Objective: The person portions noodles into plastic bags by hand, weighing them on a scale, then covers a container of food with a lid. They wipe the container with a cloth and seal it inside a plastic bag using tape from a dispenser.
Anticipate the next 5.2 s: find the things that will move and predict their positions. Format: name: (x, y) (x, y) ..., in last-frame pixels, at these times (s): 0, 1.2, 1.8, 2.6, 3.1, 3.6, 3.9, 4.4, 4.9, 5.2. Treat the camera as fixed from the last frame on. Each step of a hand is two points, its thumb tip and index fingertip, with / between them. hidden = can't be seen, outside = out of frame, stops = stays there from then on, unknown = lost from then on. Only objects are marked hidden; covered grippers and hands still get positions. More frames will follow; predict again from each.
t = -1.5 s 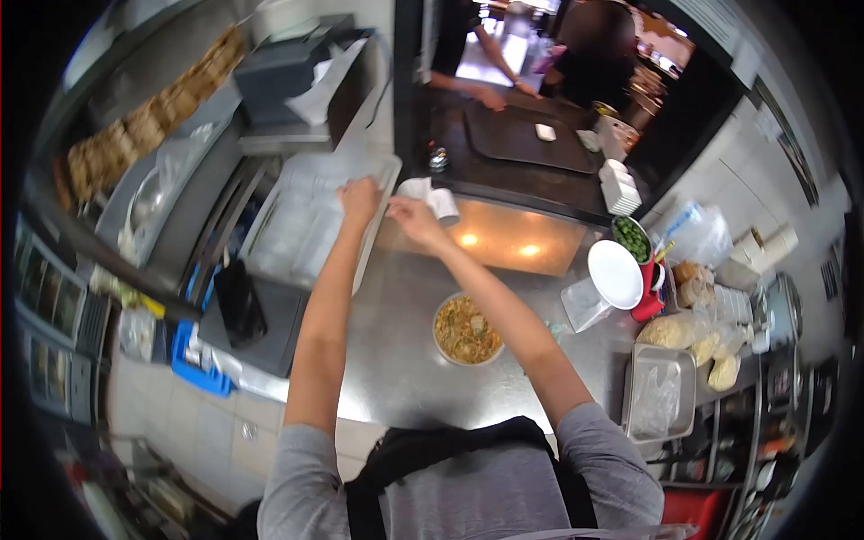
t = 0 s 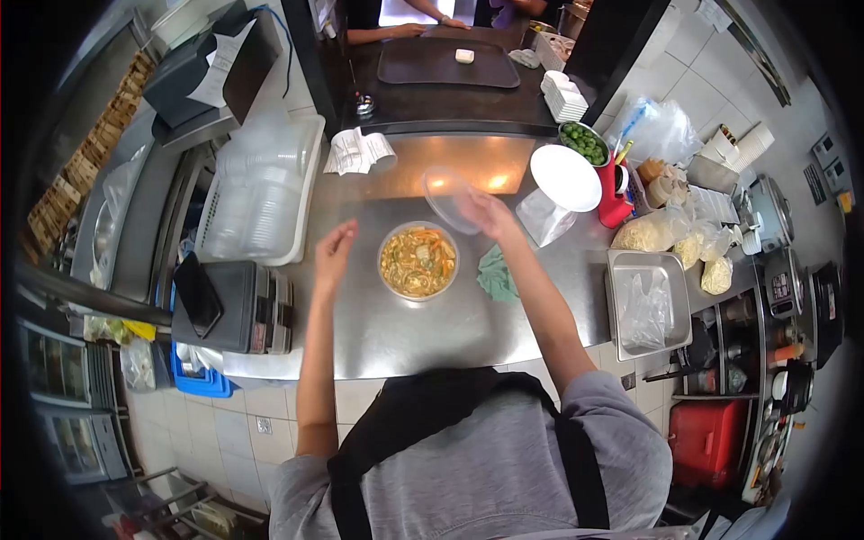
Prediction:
clear round lid: (454, 198) (424, 260) (431, 265) (431, 265) (431, 265) (431, 265) (431, 265) (427, 264) (420, 264) (417, 263)
strip of clear tape: hidden hidden hidden (649, 221) (658, 291) (649, 298) (618, 269) (468, 283) hidden hidden
strip of clear tape: hidden hidden hidden hidden hidden (622, 202) (616, 209) (383, 257) hidden hidden
left hand: (349, 233)/(353, 224) (408, 262)/(378, 243) (554, 274)/(558, 260) (626, 198)/(628, 209) (629, 203)/(626, 209) (626, 214)/(622, 219) (616, 180)/(609, 165) (386, 252)/(381, 246) (375, 292)/(390, 277) (357, 321)/(350, 311)
right hand: (472, 195)/(464, 186) (429, 222)/(427, 195) (633, 198)/(638, 196) (644, 227)/(653, 221) (657, 296)/(660, 296) (650, 300)/(653, 299) (636, 306)/(631, 301) (467, 277)/(466, 283) (446, 284)/(450, 255) (633, 136)/(631, 131)

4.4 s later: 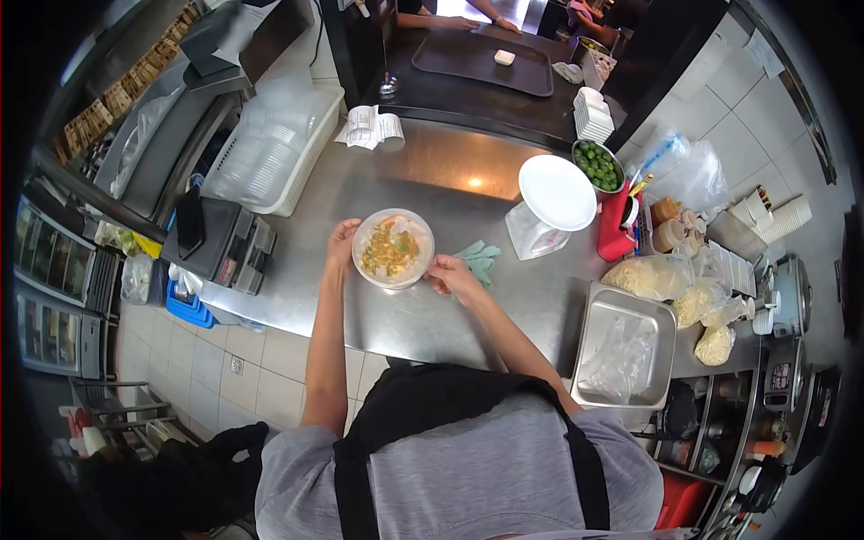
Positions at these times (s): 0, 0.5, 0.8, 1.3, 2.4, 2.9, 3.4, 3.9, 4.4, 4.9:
yellow utility knife: (639, 186) (639, 186) (646, 179) (659, 165) (579, 256) stops
black tape dispenser hub: hidden hidden hidden hidden hidden hidden (639, 249) (523, 282) (516, 313) hidden
used-up tape roll: (630, 211) (630, 211) (630, 211) (630, 211) hidden hidden (636, 255) (522, 281) (515, 312) (455, 317)
left hand: (360, 225)/(358, 219) (332, 258)/(356, 249) (309, 280)/(310, 270) (350, 279)/(352, 270) unknown
right hand: (426, 268)/(425, 274) (405, 269)/(421, 244) (644, 162)/(644, 158) (655, 160)/(658, 165) (632, 200)/(633, 197) (631, 193)/(631, 193) (650, 236)/(646, 232) (546, 284)/(553, 265) (535, 309)/(537, 298) (483, 314)/(473, 300)

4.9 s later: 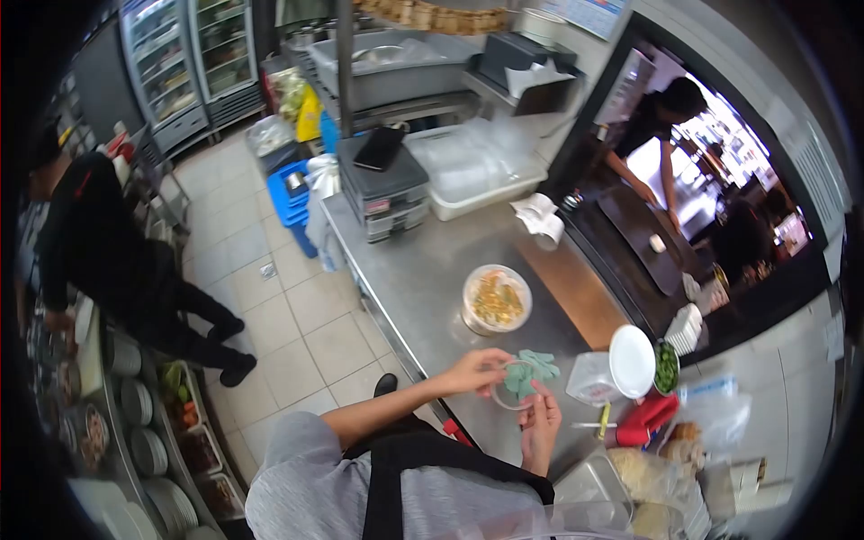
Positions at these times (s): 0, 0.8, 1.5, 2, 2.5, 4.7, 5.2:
full roll of clear tape: hidden hidden hidden hidden hidden (354, 125) (326, 80)
left hand: (502, 372)/(510, 362) (258, 128)/(249, 141) (325, 212)/(319, 213) (310, 207)/(301, 208) (272, 224)/(261, 230) (337, 99)/(355, 110) (311, 61)/(325, 73)
right hand: (536, 396)/(536, 383) (333, 244)/(334, 243) outside unknown

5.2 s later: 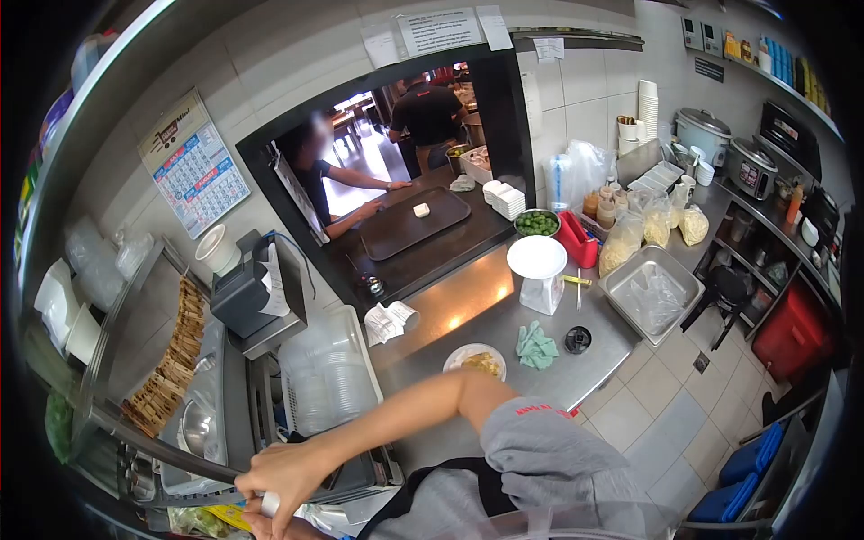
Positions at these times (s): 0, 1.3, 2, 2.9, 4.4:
full roll of clear tape: (271, 504) (426, 468) (443, 469) (384, 506) (596, 407)
left hand: (237, 513)/(249, 501) (399, 454)/(409, 467) (425, 466)/(431, 471) (365, 497)/(372, 507) (612, 422)/(585, 383)
right hand: (282, 531)/(262, 495) (445, 467)/(426, 457) (451, 466)/(443, 465) (398, 505)/(394, 505) (610, 415)/(602, 416)

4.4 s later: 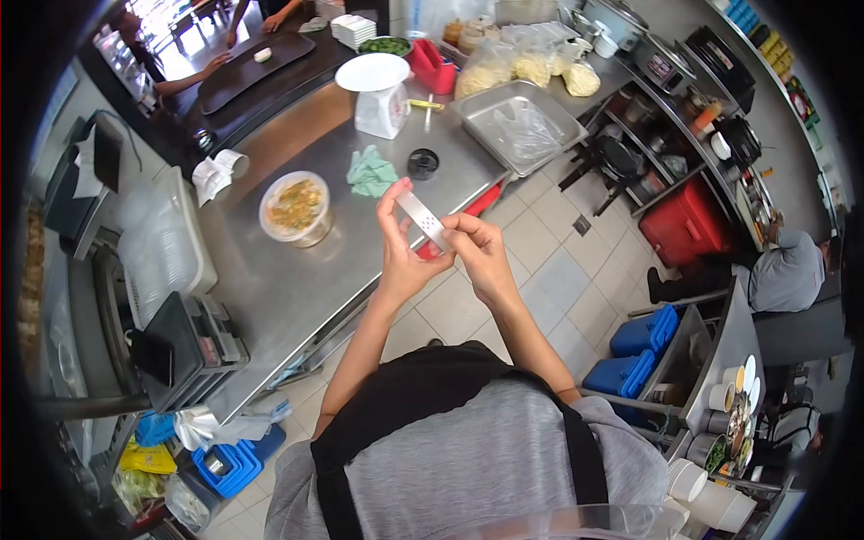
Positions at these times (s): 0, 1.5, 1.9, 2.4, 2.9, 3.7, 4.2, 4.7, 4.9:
full roll of clear tape: (424, 221) (420, 113) (408, 102) (426, 92) stops
left hand: (455, 247)/(403, 186) (433, 123)/(412, 94) (418, 111)/(397, 84) (438, 100)/(418, 72) stops
right hand: (446, 233)/(434, 234) (432, 114)/(419, 114) (421, 102)/(406, 102) (439, 90)/(425, 93) stops

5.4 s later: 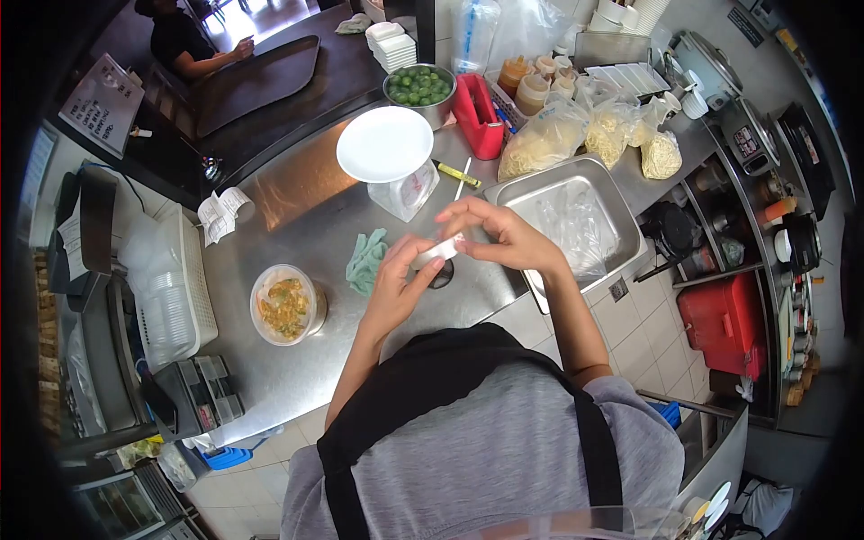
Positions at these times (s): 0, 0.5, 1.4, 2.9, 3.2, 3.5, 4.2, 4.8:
black tape dispenser hub: (440, 274) (440, 274) (440, 274) (431, 270) (414, 266) (410, 271) (399, 261) (405, 254)
full roll of clear tape: (437, 251) (406, 234) (402, 232) (382, 291) (384, 283) (361, 284) (389, 268) (394, 260)
left hand: (444, 264)/(435, 253) (441, 256)/(427, 247) (437, 252)/(424, 245) (343, 289)/(380, 261) (352, 276)/(377, 257) (327, 278)/(356, 256) (364, 255)/(392, 238) (376, 250)/(408, 240)
right hand: (461, 243)/(447, 222) (450, 239)/(449, 228) (446, 226)/(443, 218) (448, 283)/(443, 269) (453, 272)/(453, 254) (417, 291)/(401, 257) (396, 281)/(392, 242) (392, 278)/(400, 234)

